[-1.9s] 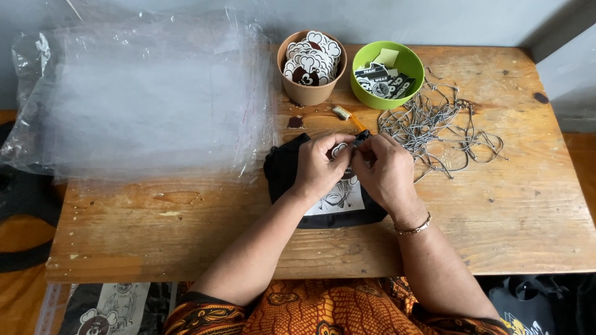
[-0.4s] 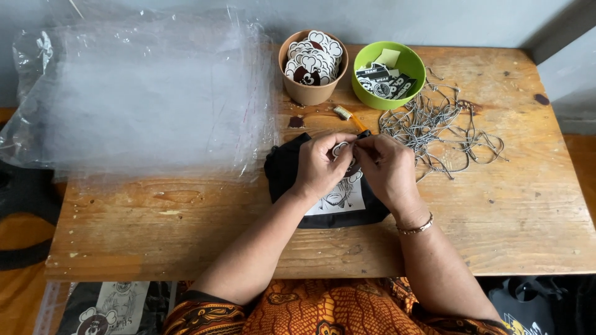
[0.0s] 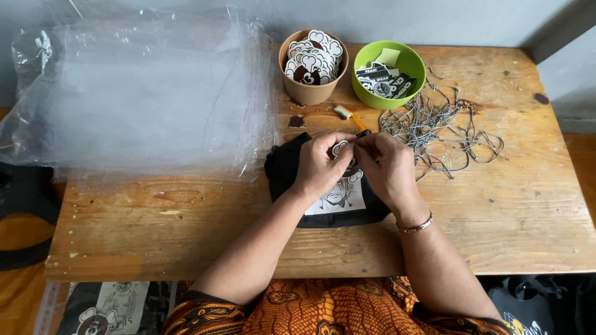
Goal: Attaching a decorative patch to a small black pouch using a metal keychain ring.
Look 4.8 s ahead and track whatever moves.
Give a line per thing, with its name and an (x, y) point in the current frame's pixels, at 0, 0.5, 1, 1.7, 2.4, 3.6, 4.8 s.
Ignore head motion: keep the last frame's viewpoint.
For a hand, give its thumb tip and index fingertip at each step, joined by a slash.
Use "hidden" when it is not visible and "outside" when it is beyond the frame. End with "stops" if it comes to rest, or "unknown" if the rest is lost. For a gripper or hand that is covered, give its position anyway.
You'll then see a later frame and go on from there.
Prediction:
left hand: (352, 145)/(358, 138) (350, 146)/(360, 137) (348, 145)/(358, 136) (344, 144)/(357, 136) (348, 142)/(355, 133) (352, 144)/(353, 126) (344, 145)/(334, 128)

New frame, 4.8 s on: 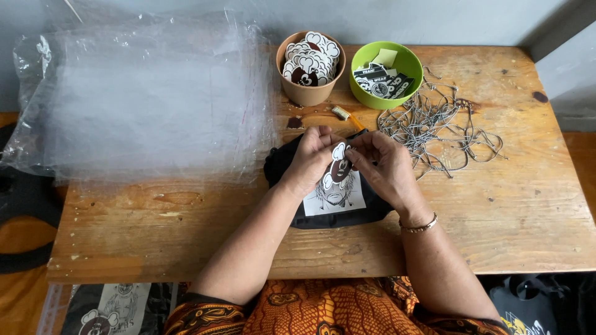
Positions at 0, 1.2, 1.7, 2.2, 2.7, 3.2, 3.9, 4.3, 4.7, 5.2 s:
left hand: (343, 146)/(332, 129) (348, 144)/(351, 143) (345, 140)/(343, 141) (341, 143)/(342, 140) (342, 143)/(343, 140) (343, 147)/(345, 140) (345, 143)/(347, 134) stops

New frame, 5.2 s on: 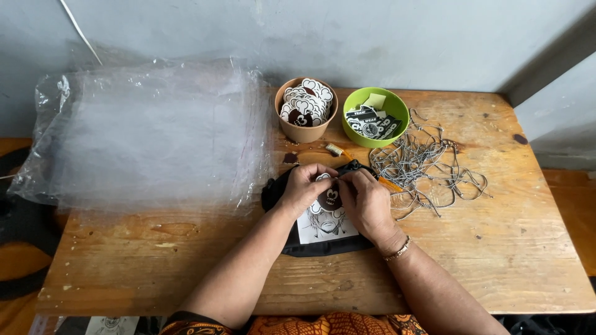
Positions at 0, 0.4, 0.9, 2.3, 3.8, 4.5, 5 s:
brown and white bear-shaped patch: (330, 197) (329, 199) (332, 198) (332, 199) (339, 201) (339, 202) (343, 204)
left hand: (336, 181)/(340, 172) (336, 181)/(340, 171) (339, 182)/(342, 173) (338, 180)/(342, 170) (341, 183)/(347, 170) (336, 173)/(340, 175) (341, 188)/(346, 188)

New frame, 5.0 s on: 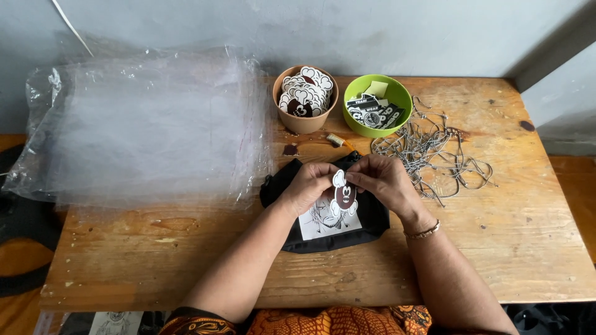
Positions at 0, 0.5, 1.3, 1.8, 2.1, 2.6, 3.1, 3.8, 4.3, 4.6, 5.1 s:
left hand: (343, 179)/(348, 179) (343, 179)/(347, 180) (342, 159)/(348, 174) (337, 156)/(344, 169) (343, 169)/(346, 168) stops

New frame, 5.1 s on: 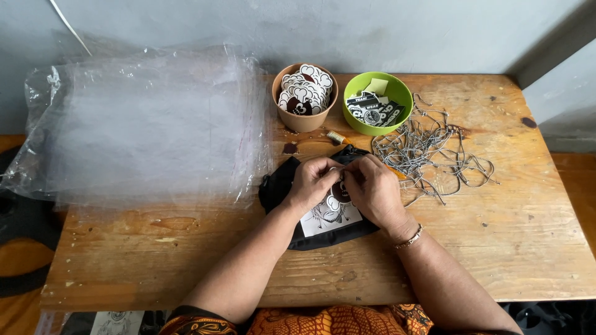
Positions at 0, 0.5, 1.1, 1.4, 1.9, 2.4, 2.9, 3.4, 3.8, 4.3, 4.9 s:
left hand: (342, 171)/(347, 167) (342, 170)/(346, 168) (341, 171)/(345, 168) (340, 170)/(345, 168) (339, 172)/(346, 168) (339, 172)/(345, 168) (342, 171)/(347, 168) (341, 171)/(346, 168) (342, 173)/(350, 167) (340, 179)/(340, 139) (345, 172)/(348, 173)

